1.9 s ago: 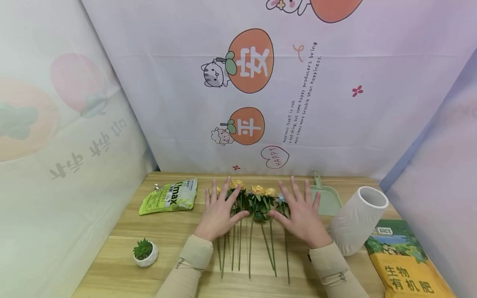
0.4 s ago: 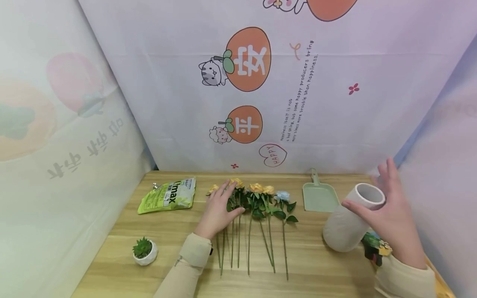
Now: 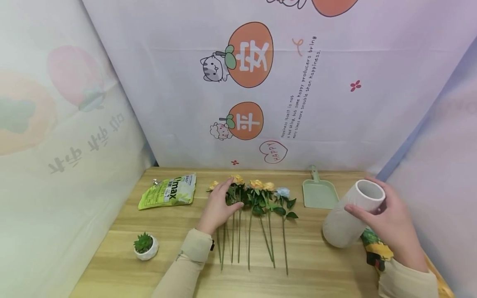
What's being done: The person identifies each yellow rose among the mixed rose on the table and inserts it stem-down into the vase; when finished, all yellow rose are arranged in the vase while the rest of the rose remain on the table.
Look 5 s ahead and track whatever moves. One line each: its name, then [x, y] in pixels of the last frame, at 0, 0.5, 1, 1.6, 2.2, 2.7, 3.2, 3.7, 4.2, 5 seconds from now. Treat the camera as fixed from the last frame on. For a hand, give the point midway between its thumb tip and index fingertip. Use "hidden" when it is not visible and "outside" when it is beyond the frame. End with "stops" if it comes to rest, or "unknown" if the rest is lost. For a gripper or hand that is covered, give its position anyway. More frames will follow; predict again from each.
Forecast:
yellow rose: [234, 214] [234, 214] [234, 212] [236, 211] [237, 209] [238, 202] [257, 171] [331, 126] [362, 117] [365, 166]
left hand: [243, 190] [239, 196] [240, 201] [242, 203] [241, 201] [244, 197] [265, 166] [340, 125] [372, 117] [374, 163]
right hand: [362, 193] [357, 210] stops

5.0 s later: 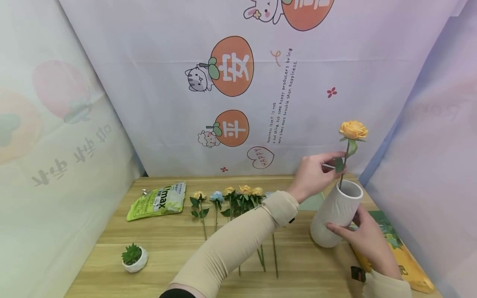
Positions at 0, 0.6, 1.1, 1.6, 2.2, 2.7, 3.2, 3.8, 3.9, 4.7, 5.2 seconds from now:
yellow rose: [344, 166] [341, 173] [348, 175] stops
left hand: [350, 163] [342, 172] [346, 177] [344, 176] [317, 175] [278, 181] [240, 190] [211, 212] [209, 215] [212, 224] [213, 225]

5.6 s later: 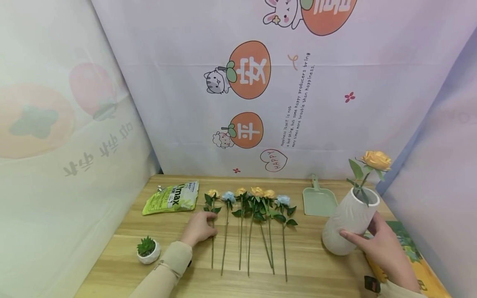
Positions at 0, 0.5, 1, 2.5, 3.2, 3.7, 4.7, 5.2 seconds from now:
yellow rose: [213, 224] [211, 224] [211, 223] [317, 156] [351, 134] [351, 153] [353, 179] [352, 177]
left hand: [222, 224] [220, 224] [221, 225] [325, 168] [364, 144] [363, 164] [366, 193] [354, 193]

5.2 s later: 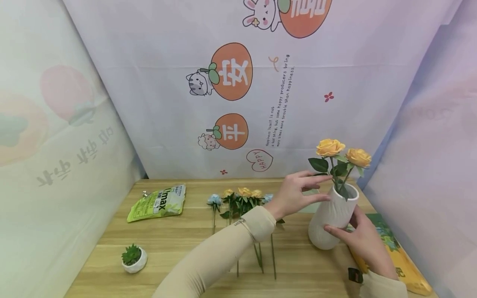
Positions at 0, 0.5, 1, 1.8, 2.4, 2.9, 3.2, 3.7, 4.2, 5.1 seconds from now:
yellow rose: [230, 219] [230, 219] [230, 219] [230, 219] [230, 219] [230, 219] [226, 227] [226, 225] [222, 223] [241, 203]
left hand: [334, 188] [306, 186] [282, 193] [254, 202] [241, 214] [239, 221] [239, 223] [239, 224] [238, 221] [253, 202]

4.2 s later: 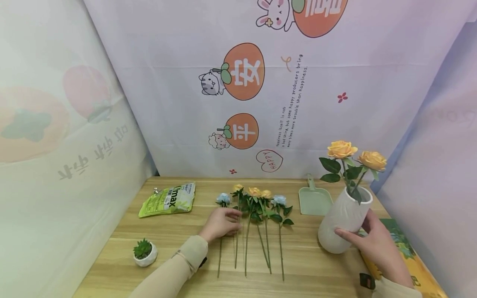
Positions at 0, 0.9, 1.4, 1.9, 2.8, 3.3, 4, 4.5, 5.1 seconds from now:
yellow rose: [238, 222] [252, 201] [286, 176] [314, 156] [337, 144] [335, 142] [343, 164] [346, 173] [346, 172]
left hand: [246, 221] [262, 202] [295, 182] [324, 164] [348, 144] [346, 145] [354, 175] [356, 192] [355, 188]

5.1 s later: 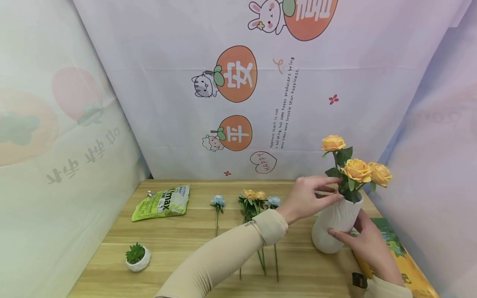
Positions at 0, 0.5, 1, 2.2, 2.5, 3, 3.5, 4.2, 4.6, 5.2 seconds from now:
yellow rose: [246, 216] [246, 216] [246, 216] [242, 228] [240, 228] [240, 227] [241, 225] [262, 198] [286, 181] [324, 151]
left hand: [346, 188] [343, 194] [322, 199] [261, 219] [257, 224] [253, 224] [252, 221] [273, 194] [297, 179] [332, 146]

